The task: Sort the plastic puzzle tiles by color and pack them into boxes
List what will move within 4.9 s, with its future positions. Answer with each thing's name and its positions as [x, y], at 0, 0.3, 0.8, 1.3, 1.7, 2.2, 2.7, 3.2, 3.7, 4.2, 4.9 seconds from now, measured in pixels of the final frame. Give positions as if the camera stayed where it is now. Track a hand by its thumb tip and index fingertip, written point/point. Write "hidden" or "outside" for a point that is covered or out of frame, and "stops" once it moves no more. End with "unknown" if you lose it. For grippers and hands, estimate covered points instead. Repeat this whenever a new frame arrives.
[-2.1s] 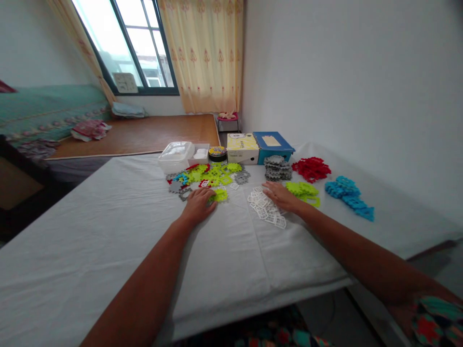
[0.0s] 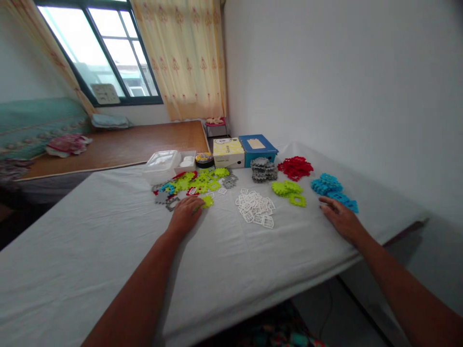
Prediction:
lime green square tile: [207, 201] [207, 201] [203, 204] [248, 201] [296, 197] [297, 199] hidden hidden hidden hidden hidden
lime green square tile: hidden [197, 206] [196, 207] [242, 205] [250, 203] [251, 203] [297, 197] hidden hidden hidden hidden
blue square tile: hidden hidden hidden [188, 205] [193, 202] [193, 203] [184, 238] stops
pile of mixed-color tiles: [195, 183] [195, 183] [195, 183] [195, 183] [195, 183] [195, 183] [195, 183] [195, 183] [191, 187] [199, 197] [195, 210]
left hand: [200, 207]/[204, 204] [188, 203]/[193, 198] [187, 206]/[193, 202] [190, 206]/[194, 203] [191, 205]/[195, 203] [190, 206]/[194, 204] [189, 203]/[194, 200] [170, 197]/[167, 192] [173, 197]/[173, 191] [167, 187]/[167, 183] [176, 203]/[180, 195]
right hand: [322, 207]/[319, 200] [304, 203]/[299, 198] [206, 212]/[200, 199] [248, 207]/[243, 195] [295, 199]/[293, 190] [250, 209]/[245, 200] [297, 201]/[296, 195] [225, 192]/[223, 187] [210, 186]/[212, 180] [193, 172]/[200, 172] [208, 185]/[202, 178]

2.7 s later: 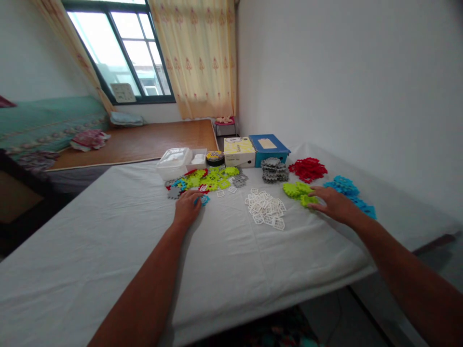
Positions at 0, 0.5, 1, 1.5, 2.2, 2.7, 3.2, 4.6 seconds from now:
pile of mixed-color tiles: [207, 180] [207, 180] [201, 184] [208, 194] [205, 207] [200, 204] stops
left hand: [199, 200]/[204, 197] [181, 193]/[178, 188] [184, 193]/[184, 188] [179, 183]/[178, 179] [187, 199]/[191, 192] [186, 233]/[183, 209] [209, 239]/[208, 213] [178, 207]/[185, 201]
right hand: [309, 203]/[308, 198] [235, 191]/[233, 185] [219, 184]/[222, 178] [203, 170]/[209, 170] [218, 183]/[213, 175] [225, 216]/[212, 203] [229, 193]/[221, 188] [230, 205]/[227, 204]

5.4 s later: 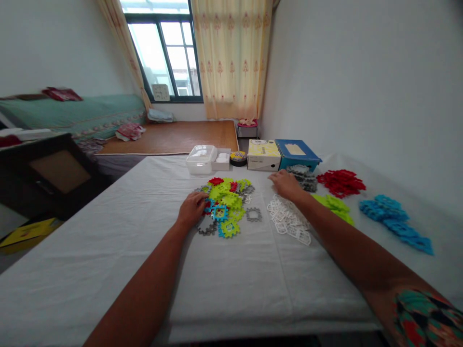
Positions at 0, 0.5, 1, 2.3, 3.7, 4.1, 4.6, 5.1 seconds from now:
gray square tile: [253, 214] [268, 190] [281, 179] stops
lime green square tile: hidden hidden [235, 213] [321, 188] hidden hidden hidden hidden
lime green square tile: hidden hidden hidden [230, 207] [235, 207] [231, 208] [240, 209] [240, 211]
right hand: [269, 190]/[265, 188] [267, 197]/[265, 191] [277, 187]/[273, 187] [327, 193]/[324, 187] [243, 212]/[236, 202] [233, 216]/[232, 204] [254, 207]/[250, 199] [245, 223]/[239, 209]

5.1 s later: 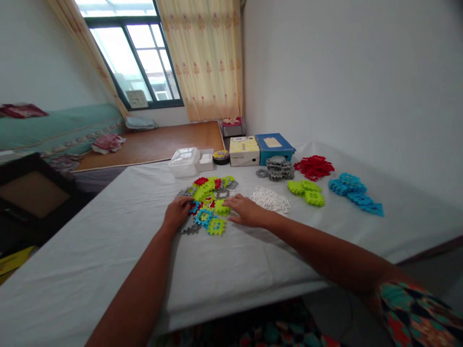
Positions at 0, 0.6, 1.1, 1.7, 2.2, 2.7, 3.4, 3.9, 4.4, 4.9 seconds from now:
lime green square tile: [223, 206] [247, 197] [303, 203] [299, 201] [302, 200] hidden hidden hidden hidden hidden
lime green square tile: hidden [223, 209] [223, 209] [223, 209] [223, 211] [273, 198] hidden hidden hidden hidden
lime green square tile: hidden hidden hidden hidden hidden [223, 213] [223, 213] [224, 212] [285, 193] hidden
right hand: [229, 217]/[223, 205] [246, 204]/[246, 192] [304, 209]/[298, 198] [289, 204]/[285, 199] [225, 220]/[217, 209] [274, 206]/[267, 192] [273, 211]/[266, 206] [225, 221]/[224, 211] [284, 200]/[283, 193] [270, 207]/[269, 201]

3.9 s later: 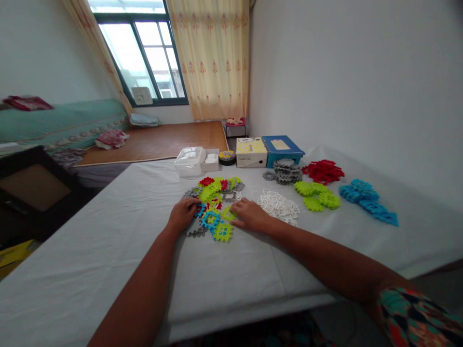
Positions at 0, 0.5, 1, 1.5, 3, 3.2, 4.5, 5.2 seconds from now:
lime green square tile: [229, 214] [293, 197] hidden hidden hidden hidden hidden hidden
lime green square tile: hidden hidden hidden hidden hidden hidden [223, 202] [283, 187]
right hand: [232, 224]/[231, 214] [294, 205]/[293, 197] [280, 211]/[279, 205] [228, 242]/[222, 227] [231, 226]/[217, 215] [230, 228]/[220, 215] [231, 209]/[228, 198] [284, 194]/[281, 183]

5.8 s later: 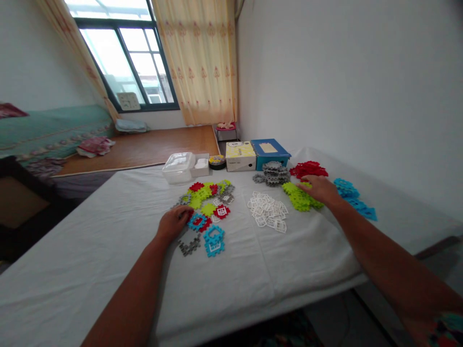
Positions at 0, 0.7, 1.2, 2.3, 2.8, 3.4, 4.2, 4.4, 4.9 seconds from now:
pile of mixed-color tiles: [204, 200] [204, 200] [204, 200] [204, 200] [204, 200] [195, 206] [206, 205] stops
lime green square tile: [209, 209] [207, 209] [207, 210] [290, 184] hidden hidden hidden hidden hidden
small white tile insert: [221, 211] [221, 211] [221, 211] [221, 211] [221, 211] [221, 211] [229, 210] [246, 199] hidden
right hand: [295, 184]/[299, 180] [211, 219]/[203, 208] [217, 204]/[210, 198] [287, 190]/[288, 179] [239, 207]/[235, 197] [211, 198]/[204, 191] [229, 210]/[229, 210] [245, 200]/[241, 200] [227, 224]/[224, 215]

